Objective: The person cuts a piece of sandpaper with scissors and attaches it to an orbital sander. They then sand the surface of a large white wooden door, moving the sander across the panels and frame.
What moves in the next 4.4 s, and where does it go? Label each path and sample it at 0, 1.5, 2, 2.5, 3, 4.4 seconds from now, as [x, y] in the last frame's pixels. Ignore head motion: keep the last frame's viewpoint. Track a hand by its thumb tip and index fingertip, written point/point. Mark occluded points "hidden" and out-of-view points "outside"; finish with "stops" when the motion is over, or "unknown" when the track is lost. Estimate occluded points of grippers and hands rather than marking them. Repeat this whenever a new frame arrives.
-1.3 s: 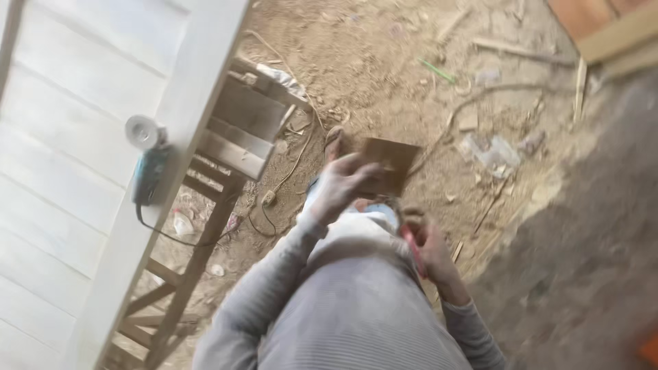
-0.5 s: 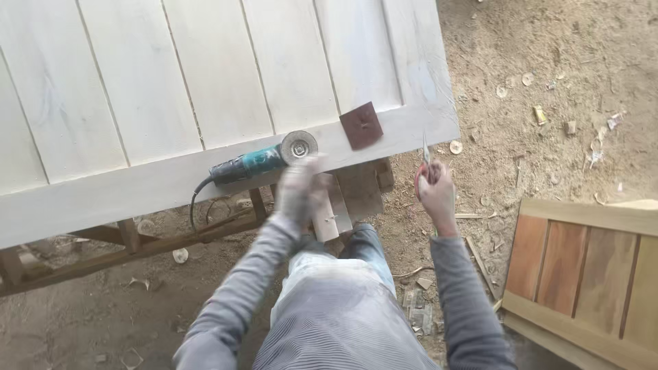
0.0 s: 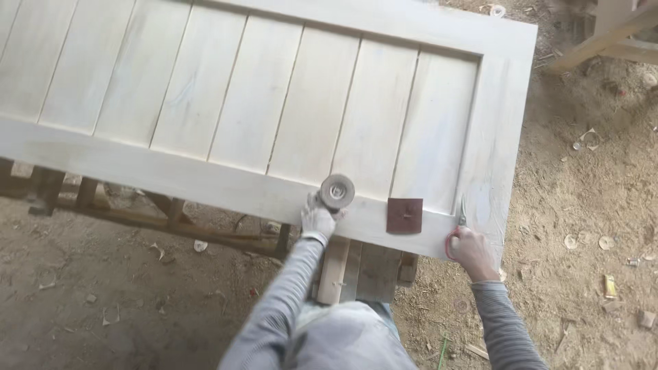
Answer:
teal angle grinder sander: [329, 206] [340, 222] [339, 201] [325, 207] stops
small metal lock nut: [337, 191] hidden [349, 184] [340, 181] stops
left hand: [344, 213]/[319, 190] [360, 211]/[343, 186] [347, 205]/[334, 178] [321, 188]/[339, 154] [321, 181]/[329, 152] [317, 189]/[308, 157]
right hand: [453, 226]/[454, 217] [337, 208]/[335, 196] [295, 221]/[303, 225] [350, 192]/[349, 186] [344, 183]/[345, 177] [327, 182]/[332, 175]

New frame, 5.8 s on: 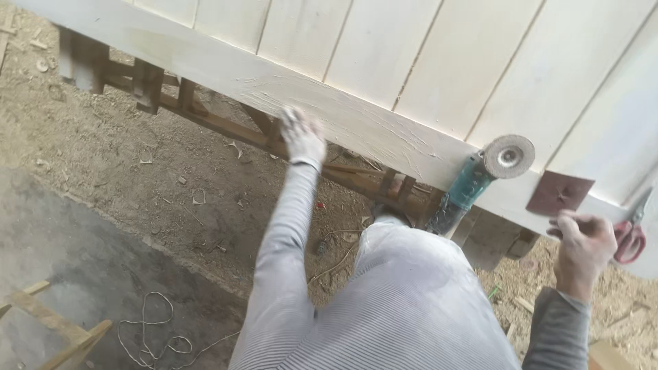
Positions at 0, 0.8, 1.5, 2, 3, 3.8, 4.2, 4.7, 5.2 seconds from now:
dark red sandpaper piece: [559, 195] [562, 188] [517, 158] [506, 149] [503, 145] [511, 148] [514, 142] stops
left hand: [315, 122]/[293, 107] [443, 241]/[453, 227] [506, 157]/[496, 140] [500, 149]/[489, 127] [499, 144]/[493, 118] [497, 149]/[484, 129] [500, 147]/[491, 130] [503, 146]/[496, 133] [500, 144]/[488, 129]
right hand: [567, 217]/[574, 214] [553, 205]/[579, 174] [528, 164]/[536, 171] [519, 154]/[520, 149] [511, 148]/[514, 136] [528, 154]/[537, 146] [512, 154]/[524, 144] [512, 154]/[518, 144] [514, 154]/[524, 153]

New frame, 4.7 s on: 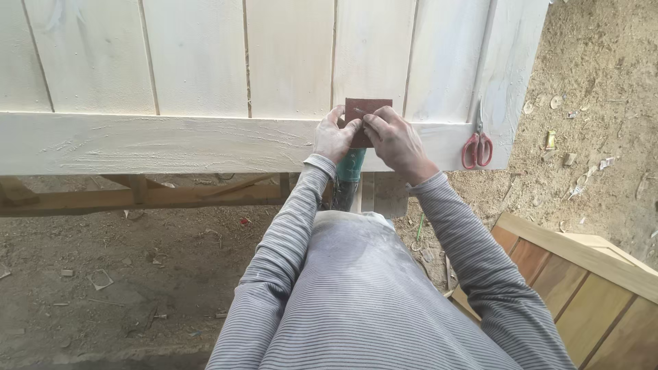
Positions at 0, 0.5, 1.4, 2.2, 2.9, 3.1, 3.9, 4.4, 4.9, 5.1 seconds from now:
teal angle grinder sander: [351, 164] [348, 160] [350, 175] [357, 181] [359, 174] [359, 173] [360, 173] [359, 175] [359, 170] [357, 169]
dark red sandpaper piece: [367, 116] [368, 115] [365, 126] [377, 130] [386, 130] [388, 127] [384, 131] [382, 141] [392, 130] [390, 127]
small metal lock nut: [368, 122] [366, 122] hidden hidden [386, 131] [388, 126] [388, 134] [390, 133] stops
left hand: [360, 121]/[351, 110] [358, 119]/[344, 107] [374, 151]/[350, 117] [385, 144]/[360, 125] [378, 147]/[360, 120] [381, 144]/[361, 120] [386, 143]/[363, 119] [383, 138]/[365, 119] stops
right hand: [366, 130]/[367, 119] [368, 129]/[376, 126] [377, 136]/[372, 128] [388, 132]/[394, 135] [416, 119]/[416, 87] [416, 129]/[418, 96] [395, 119]/[392, 90] [385, 137]/[377, 104] [406, 115]/[404, 118] [409, 115]/[411, 116]

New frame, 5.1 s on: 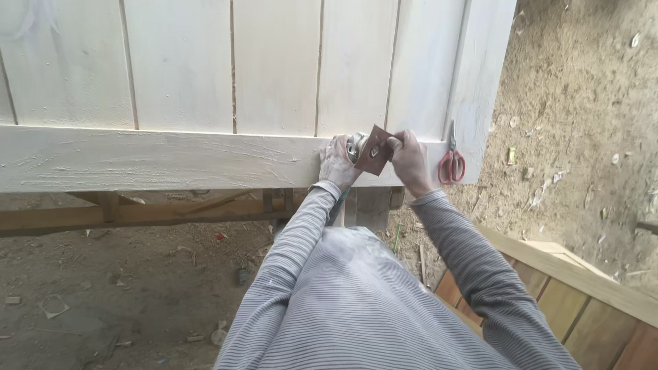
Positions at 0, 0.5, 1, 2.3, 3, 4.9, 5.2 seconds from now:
teal angle grinder sander: [343, 189] [344, 189] [354, 168] [358, 170] [360, 174] [304, 313] [322, 337]
dark red sandpaper piece: [374, 150] [372, 161] [374, 161] [380, 147] [404, 164] [339, 280] [359, 313]
red-handled scissors: [451, 159] [451, 159] [451, 159] [451, 159] [451, 159] hidden [398, 302]
left hand: [371, 160]/[348, 142] [367, 167]/[350, 146] [375, 165]/[351, 143] [377, 166]/[354, 143] [369, 188]/[345, 161] [328, 265]/[334, 270] [353, 295]/[353, 301]
right hand: [393, 140]/[394, 140] [373, 151]/[374, 141] [380, 156]/[375, 143] [385, 113]/[380, 116] [396, 156]/[405, 151] unknown

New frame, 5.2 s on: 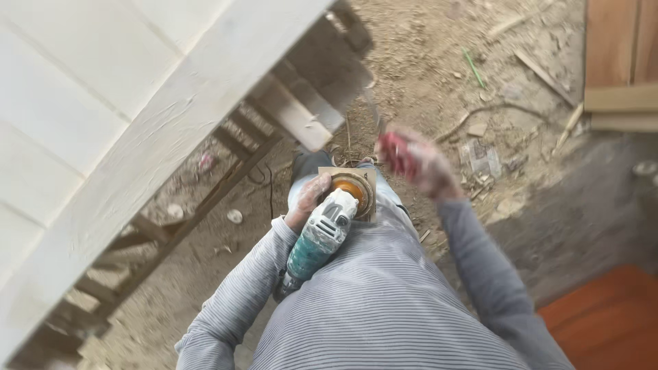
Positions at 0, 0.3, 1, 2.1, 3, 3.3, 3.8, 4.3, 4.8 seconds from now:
teal angle grinder sander: [320, 236] [384, 271] [438, 272] [412, 227] [428, 242] [436, 250] [434, 254] [428, 257] [424, 257]
dark red sandpaper piece: [352, 189] [430, 242] [487, 266] [469, 212] [483, 216] [491, 225] [492, 230] [488, 234] [482, 237]
red-handled scissors: [392, 146] [445, 251] [518, 286] [465, 267] [474, 257] [475, 266] [484, 265] [496, 271] [502, 270]
left hand: [323, 178]/[340, 182] [414, 221]/[418, 224] [496, 249]/[492, 249] [462, 198]/[461, 202] [486, 206]/[480, 212] [496, 221]/[485, 225] [499, 230]/[492, 228] [495, 237]/[486, 238] [491, 243]/[480, 243]
right hand: [397, 146]/[386, 135] [457, 251]/[458, 223] [518, 297]/[519, 284] [471, 277]/[468, 261] [475, 273]/[471, 236] [476, 274]/[472, 245] [479, 276]/[479, 247] [491, 282]/[492, 250] [497, 281]/[495, 251]

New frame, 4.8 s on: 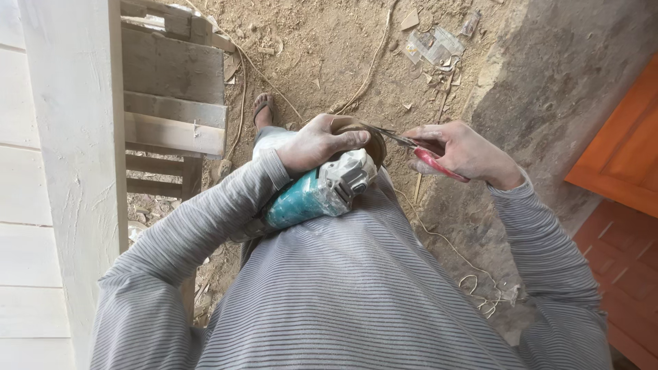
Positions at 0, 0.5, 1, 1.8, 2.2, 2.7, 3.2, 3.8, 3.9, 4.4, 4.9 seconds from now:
red-handled scissors: [421, 152] [422, 156] [407, 169] [393, 163] [402, 165] [409, 164] [412, 161] [415, 165] [414, 168] [409, 170] [403, 175]
left hand: [366, 138]/[370, 143] [363, 141]/[369, 132] [344, 134]/[353, 124] [343, 137]/[349, 126] [347, 140]/[358, 132] [357, 144]/[364, 137] [362, 149]/[366, 144] [358, 148]/[362, 139] [357, 149]/[362, 145] [345, 144]/[354, 142] [351, 148]/[356, 153]
right hand: [413, 167]/[402, 138] [416, 173]/[409, 145] [402, 181]/[400, 155] [381, 180]/[380, 149] [390, 179]/[385, 148] [397, 180]/[391, 149] [402, 180]/[394, 148] [403, 183]/[397, 154] [403, 184]/[395, 156] [401, 188]/[395, 155] [392, 187]/[389, 159]

